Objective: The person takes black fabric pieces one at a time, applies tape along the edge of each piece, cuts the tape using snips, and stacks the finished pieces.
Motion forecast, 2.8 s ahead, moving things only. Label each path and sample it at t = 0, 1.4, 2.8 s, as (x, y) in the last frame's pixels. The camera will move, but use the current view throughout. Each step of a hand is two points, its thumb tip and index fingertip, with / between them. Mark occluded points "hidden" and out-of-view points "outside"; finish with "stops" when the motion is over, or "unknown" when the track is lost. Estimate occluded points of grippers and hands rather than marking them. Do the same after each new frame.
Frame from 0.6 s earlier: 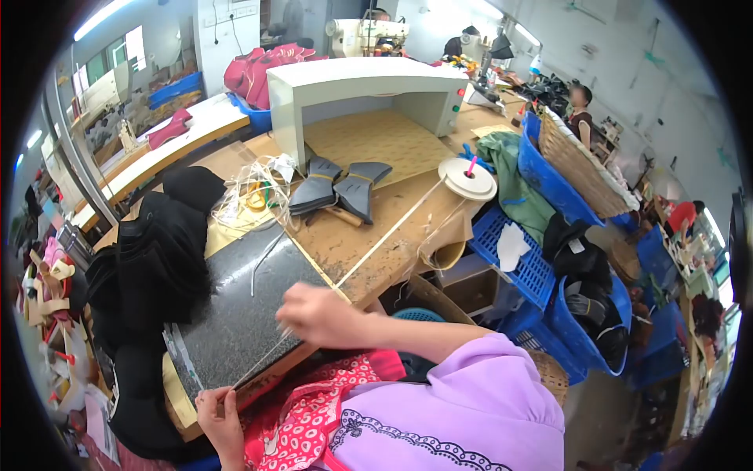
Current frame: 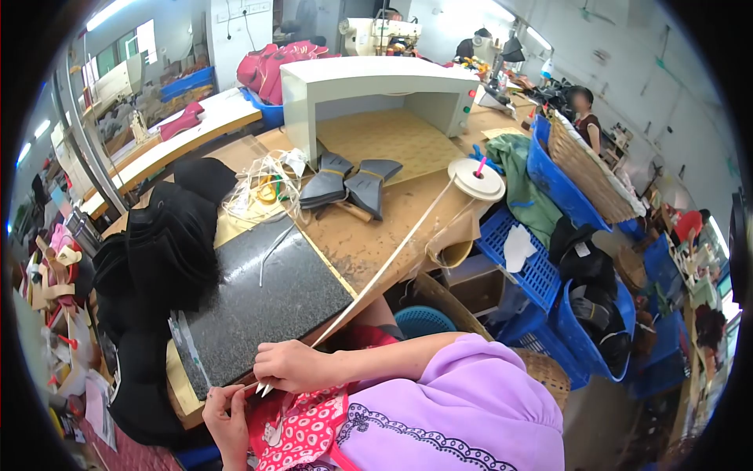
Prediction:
white tape strip: (266, 386) (292, 334) (289, 318)
left hand: (240, 393)/(240, 394) (172, 257)/(155, 235) (110, 261)/(110, 261)
right hand: (267, 383)/(273, 380) (290, 338)/(291, 334) (286, 320)/(290, 324)

